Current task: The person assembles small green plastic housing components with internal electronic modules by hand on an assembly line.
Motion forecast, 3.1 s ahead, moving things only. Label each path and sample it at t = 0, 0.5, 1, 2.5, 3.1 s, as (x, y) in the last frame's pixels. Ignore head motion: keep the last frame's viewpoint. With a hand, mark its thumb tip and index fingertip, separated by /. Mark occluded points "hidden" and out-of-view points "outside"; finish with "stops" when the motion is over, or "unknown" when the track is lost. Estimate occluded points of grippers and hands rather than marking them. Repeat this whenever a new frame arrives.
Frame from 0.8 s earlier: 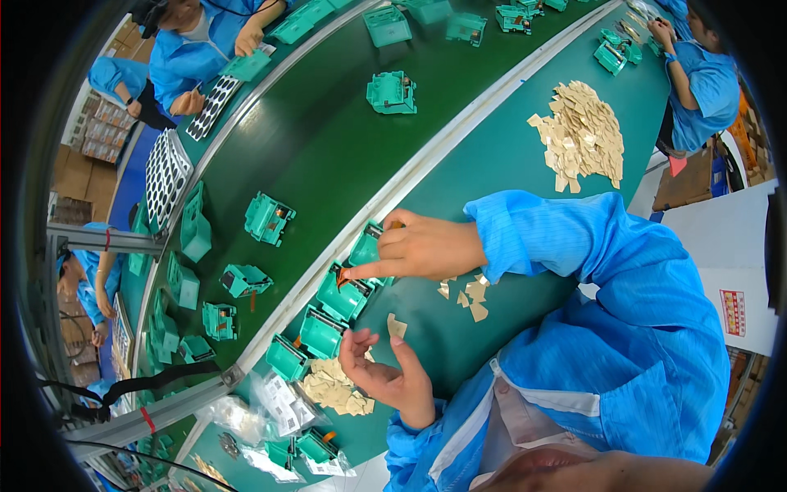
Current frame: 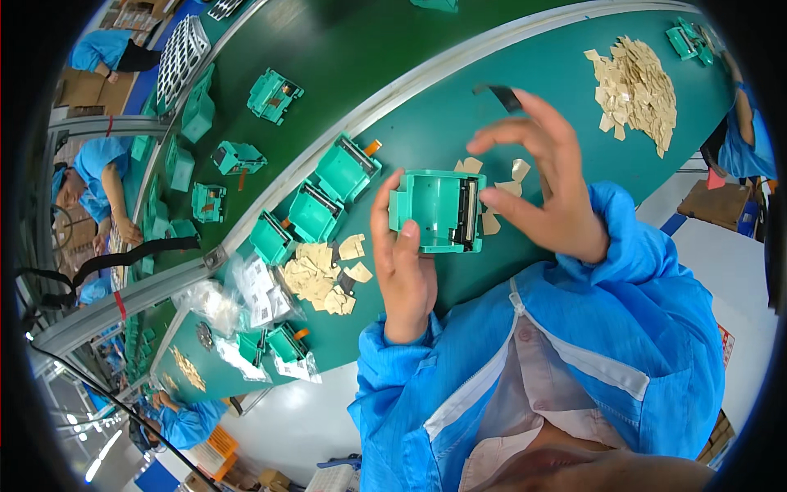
green plastic housing with module: (438, 212) (435, 200) (457, 204) (453, 246) (451, 248)
black adhesive label: (498, 97) (450, 110) (457, 111) (432, 149) (483, 204)
left hand: (407, 216)/(396, 173) (443, 228)/(435, 198) (421, 251)/(370, 196) (466, 234)/(446, 201) (455, 234)/(450, 211)
right hand: (483, 199)/(502, 97) (480, 181)/(463, 115) (479, 170)/(466, 120) (469, 229)/(453, 148) (484, 213)/(489, 204)

